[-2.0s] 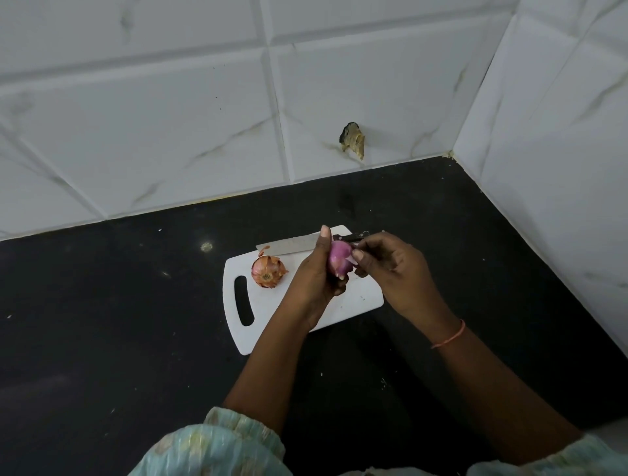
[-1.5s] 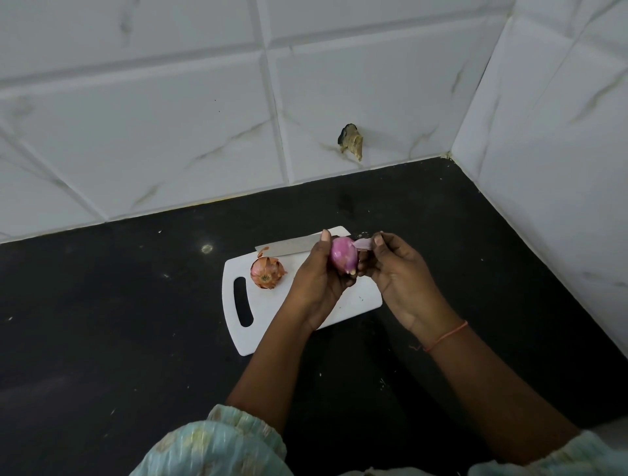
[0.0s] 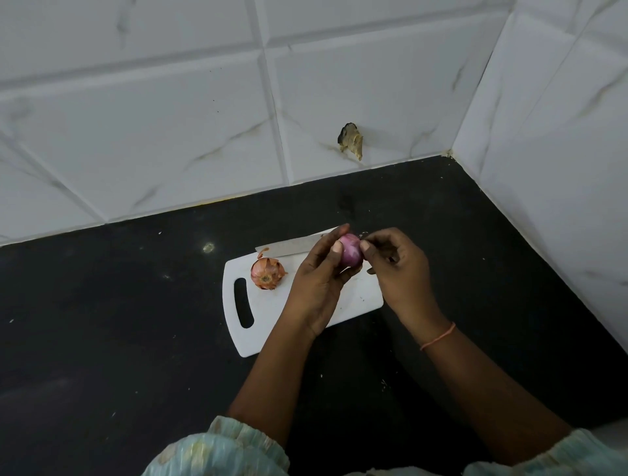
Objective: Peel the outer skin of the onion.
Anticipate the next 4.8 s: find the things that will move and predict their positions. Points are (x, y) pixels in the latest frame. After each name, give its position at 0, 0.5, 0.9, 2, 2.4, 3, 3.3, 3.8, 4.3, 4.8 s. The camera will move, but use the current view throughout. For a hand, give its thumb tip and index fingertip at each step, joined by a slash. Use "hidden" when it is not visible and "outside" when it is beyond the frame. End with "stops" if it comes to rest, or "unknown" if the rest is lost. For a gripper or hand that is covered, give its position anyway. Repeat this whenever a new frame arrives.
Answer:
purple onion: (349, 250) (351, 251) (350, 254) (343, 249) (343, 244) (338, 241) (341, 244) (343, 252) stops
left hand: (338, 246)/(349, 231) (341, 244)/(346, 237) (337, 245)/(347, 239) (332, 247)/(345, 241) (331, 242)/(345, 234) (323, 241)/(344, 236) (324, 234)/(343, 237) (329, 240)/(352, 247) (322, 241)/(342, 247) (328, 239)/(347, 244)
right hand: (363, 244)/(363, 241) (372, 239)/(373, 240) (378, 234)/(375, 236) (356, 251)/(358, 249) (358, 247)/(362, 250) (348, 249)/(353, 230) (358, 248)/(358, 240) (361, 249)/(362, 249) (357, 253)/(357, 254) (361, 247)/(362, 244)

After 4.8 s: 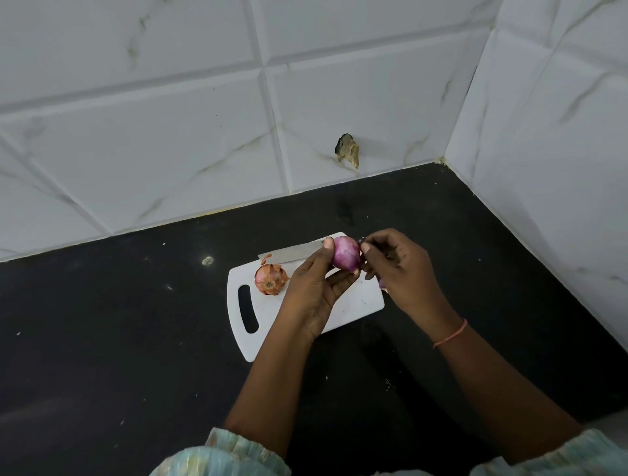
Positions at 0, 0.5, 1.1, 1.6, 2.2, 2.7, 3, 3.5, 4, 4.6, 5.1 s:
left hand: (330, 243)/(347, 247) (330, 241)/(342, 246) (337, 241)/(354, 248) (344, 244)/(358, 249) (349, 249)/(351, 251) (345, 249)/(349, 246) (345, 247)/(349, 246) (344, 244)/(348, 243) (343, 248)/(347, 245) (340, 244)/(348, 242) (336, 241)/(345, 244)
right hand: (361, 249)/(362, 246) (361, 248)/(360, 244) (372, 245)/(368, 246) (375, 239)/(369, 239) (396, 260)/(396, 246) (358, 254)/(358, 244) (357, 252)/(359, 244) (359, 252)/(359, 247) (358, 253)/(359, 249) (360, 245)/(363, 245) (377, 239)/(375, 241)

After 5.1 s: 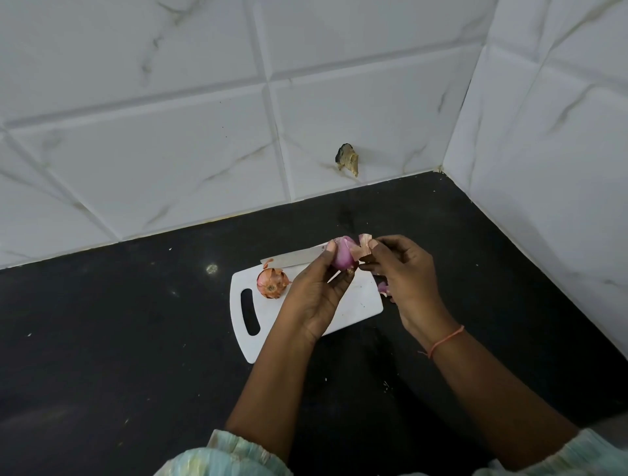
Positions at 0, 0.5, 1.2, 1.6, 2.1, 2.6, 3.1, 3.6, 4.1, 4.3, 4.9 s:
purple onion: (343, 253) (345, 256) (351, 256) (343, 258) (342, 258) (337, 255) (339, 253) (339, 254) (332, 254) (330, 255) (328, 259)
left hand: (334, 244)/(343, 247) (340, 249)/(350, 246) (342, 257)/(345, 248) (343, 254)/(339, 243) (341, 255)/(333, 240) (327, 254)/(333, 246) (339, 257)/(337, 234) (336, 255)/(334, 237) (311, 236)/(335, 236) (313, 235)/(338, 237) (324, 230)/(339, 249)
right hand: (373, 242)/(371, 244) (379, 231)/(371, 232) (377, 238)/(381, 231) (349, 253)/(358, 229) (369, 238)/(366, 238) (386, 242)/(393, 238) (345, 253)/(348, 235) (356, 247)/(356, 245) (343, 251)/(339, 230) (336, 257)/(336, 242) (343, 253)/(338, 250)

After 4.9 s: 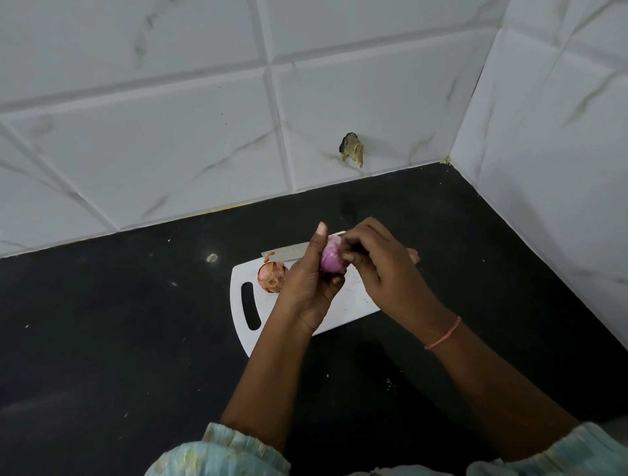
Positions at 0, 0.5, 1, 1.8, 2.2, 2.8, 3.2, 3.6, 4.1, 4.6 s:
purple onion: (333, 255) (330, 253) (330, 254) (333, 256) (332, 252) (333, 251) (338, 248) (332, 239) (336, 245) (331, 242)
left hand: (328, 225)/(344, 244) (322, 223)/(338, 239) (326, 225)/(340, 243) (327, 228)/(342, 241) (323, 229)/(335, 236) (319, 242)/(331, 230) (336, 242)/(335, 230) (329, 239)/(327, 226) (344, 248)/(333, 233) (318, 246)/(329, 234)
right hand: (348, 249)/(342, 246) (341, 254)/(339, 246) (333, 261)/(334, 242) (343, 248)/(347, 248) (332, 253)/(340, 243) (353, 245)/(353, 238) (358, 239)/(358, 235) (340, 244)/(344, 224) (348, 230)/(352, 224) (395, 245)/(401, 238)

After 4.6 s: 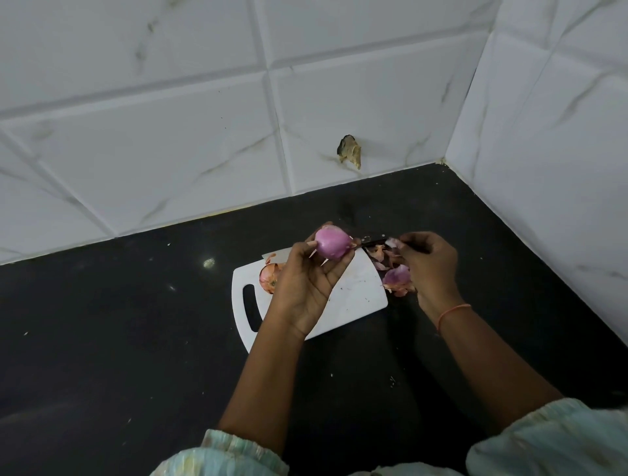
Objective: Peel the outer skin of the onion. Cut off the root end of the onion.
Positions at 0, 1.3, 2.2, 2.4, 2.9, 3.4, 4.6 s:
purple onion: (333, 241) (332, 255) (338, 258) (336, 257) (323, 258) (323, 258) (320, 277)
black-handled kitchen knife: (283, 255) (283, 255) (283, 255) (283, 255) (283, 255) (283, 255) (325, 245)
left hand: (320, 246)/(330, 234) (320, 256)/(336, 228) (326, 233)/(354, 249) (322, 240)/(348, 249) (313, 232)/(332, 249) (315, 233)/(329, 253) (316, 274)/(318, 267)
right hand: (395, 243)/(401, 237) (360, 244)/(360, 236) (353, 233)/(354, 244) (371, 230)/(379, 232) (327, 259)/(326, 242) (336, 243)/(334, 245) (350, 253)/(345, 249)

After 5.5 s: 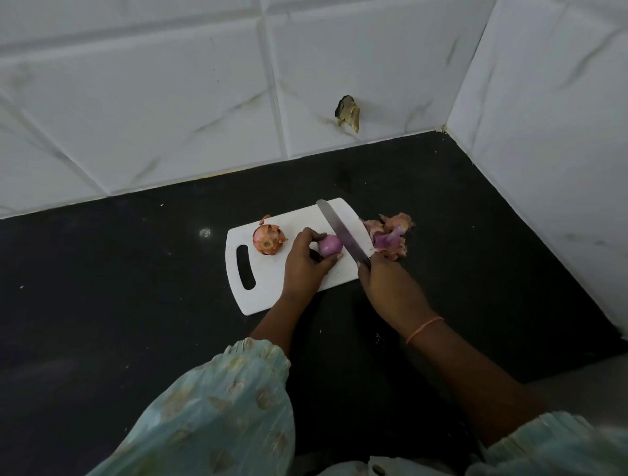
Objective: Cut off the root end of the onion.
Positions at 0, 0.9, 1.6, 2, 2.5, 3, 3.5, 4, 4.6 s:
purple onion: (330, 246) (332, 245) (333, 243) (323, 241) (317, 239) (323, 242) (321, 237) stops
black-handled kitchen knife: (353, 247) (356, 245) (346, 241) (344, 243) (381, 214) (325, 209) (327, 208) (379, 187) (334, 209)
left hand: (340, 256)/(326, 243) (344, 252)/(330, 240) (345, 251)/(331, 239) (328, 236)/(318, 226) (307, 233)/(318, 228) (312, 230)/(325, 235) (326, 232)/(321, 227) (324, 233)/(321, 225) (314, 231)/(322, 227)
right hand: (360, 261)/(365, 269) (362, 258)/(368, 268) (351, 255)/(359, 262) (354, 256)/(361, 260) (391, 234)/(396, 229) (331, 238)/(336, 230) (334, 235)/(340, 238) (366, 217)/(374, 219) (328, 235)/(338, 243)

